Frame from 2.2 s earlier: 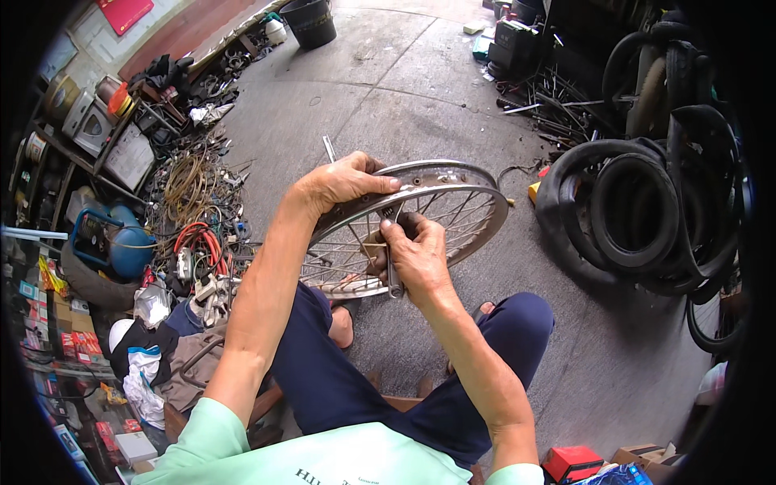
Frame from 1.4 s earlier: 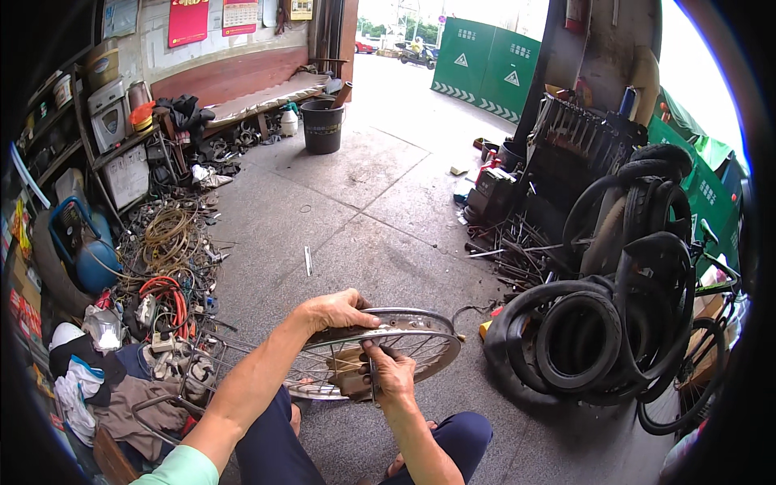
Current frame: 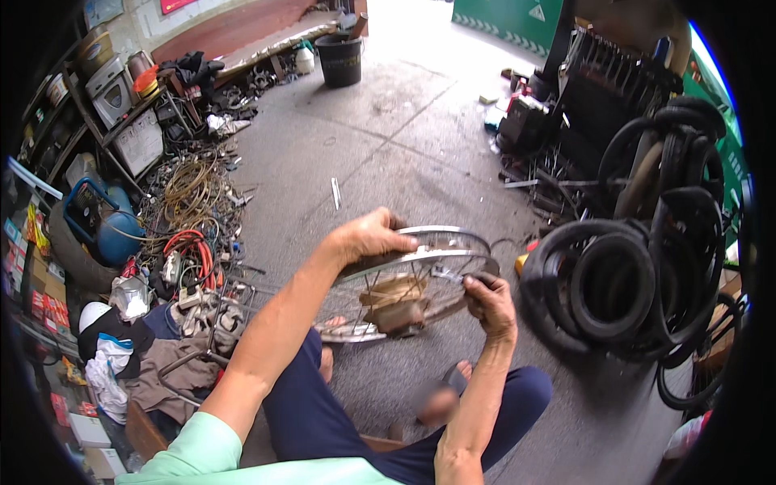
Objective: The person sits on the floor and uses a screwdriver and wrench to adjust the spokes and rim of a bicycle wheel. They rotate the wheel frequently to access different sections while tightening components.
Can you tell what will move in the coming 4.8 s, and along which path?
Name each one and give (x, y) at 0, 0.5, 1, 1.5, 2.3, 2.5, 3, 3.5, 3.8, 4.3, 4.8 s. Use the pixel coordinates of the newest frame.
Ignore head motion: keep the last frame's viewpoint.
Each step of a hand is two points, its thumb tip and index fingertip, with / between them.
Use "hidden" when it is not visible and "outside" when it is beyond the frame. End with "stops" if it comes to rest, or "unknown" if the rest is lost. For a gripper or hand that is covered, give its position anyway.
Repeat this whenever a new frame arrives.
adjustable wrench: (467, 280) (413, 318) (400, 267) (414, 270) (393, 278) (390, 276) (389, 276) (388, 274) (393, 300) (438, 283) (438, 298)
left hand: (417, 248)/(402, 241) (405, 236)/(383, 224) (399, 229)/(385, 226) (416, 238)/(395, 225) (408, 232)/(380, 215) (406, 234)/(382, 219) (410, 237)/(385, 220) (404, 238)/(392, 227) (414, 248)/(394, 231) (413, 251)/(402, 242) (418, 252)/(410, 247)
right hand: (466, 283)/(464, 288) (409, 321)/(404, 311) (391, 259)/(398, 252) (409, 276)/(413, 261) (386, 279)/(386, 281) (382, 273)/(381, 276) (383, 274)/(380, 277) (382, 271)/(381, 274) (395, 274)/(393, 279) (426, 272)/(422, 262) (431, 270)/(425, 279)

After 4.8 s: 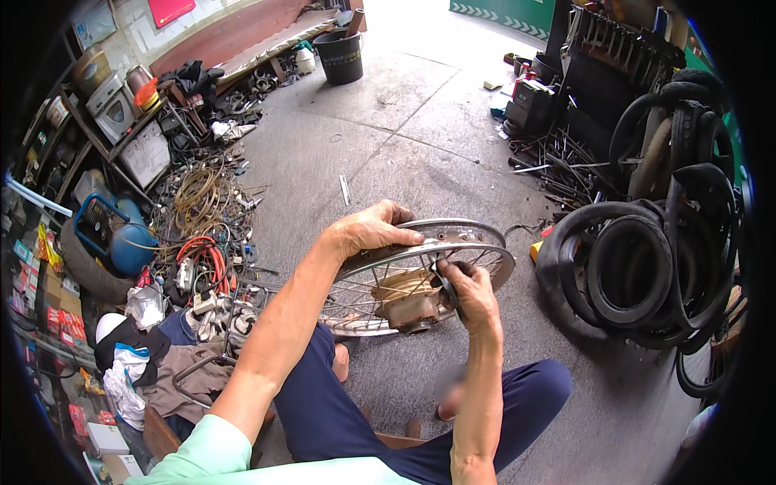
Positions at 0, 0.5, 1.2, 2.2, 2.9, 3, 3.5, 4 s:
adjustable wrench: (450, 289) (412, 281) (410, 277) (454, 268) (422, 258) (422, 262) (428, 295) (441, 346)
left hand: (426, 243)/(418, 237) (425, 244)/(418, 243) (426, 243)/(418, 240) (418, 228)/(409, 220) (415, 225)/(411, 227) (417, 226)/(412, 228) (419, 219)/(401, 206) (416, 217)/(409, 214)
right hand: (440, 260)/(435, 270) (405, 275)/(403, 281) (403, 271)/(404, 271) (440, 266)/(440, 271) (412, 252)/(420, 238) (412, 251)/(420, 238) (406, 288)/(428, 290) (433, 329)/(435, 330)

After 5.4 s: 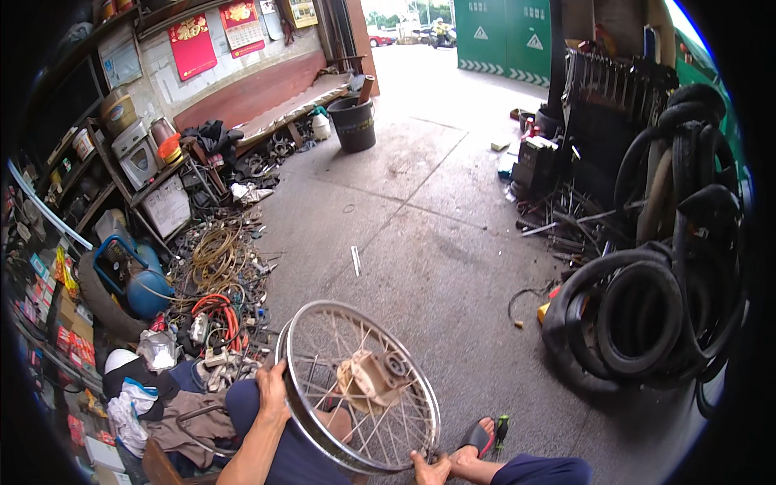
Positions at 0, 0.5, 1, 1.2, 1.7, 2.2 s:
spoked metal wheel rim with hub: (361, 386) (390, 385) (397, 398) (390, 404) (382, 406) (380, 406)
adjustable wrench: (430, 460) (450, 449) (428, 440) (395, 436) (367, 449) (367, 448)
left hand: (283, 357)/(292, 359) (318, 388)/(324, 385) (336, 406)/(350, 408) (331, 422)/(342, 424) (342, 436)/(348, 430) (343, 439)/(347, 433)
right hand: (410, 452)/(423, 450) (433, 446)/(443, 442) (420, 444)/(428, 437) (388, 437)/(395, 428) (365, 450)/(371, 442) (362, 448)/(368, 442)

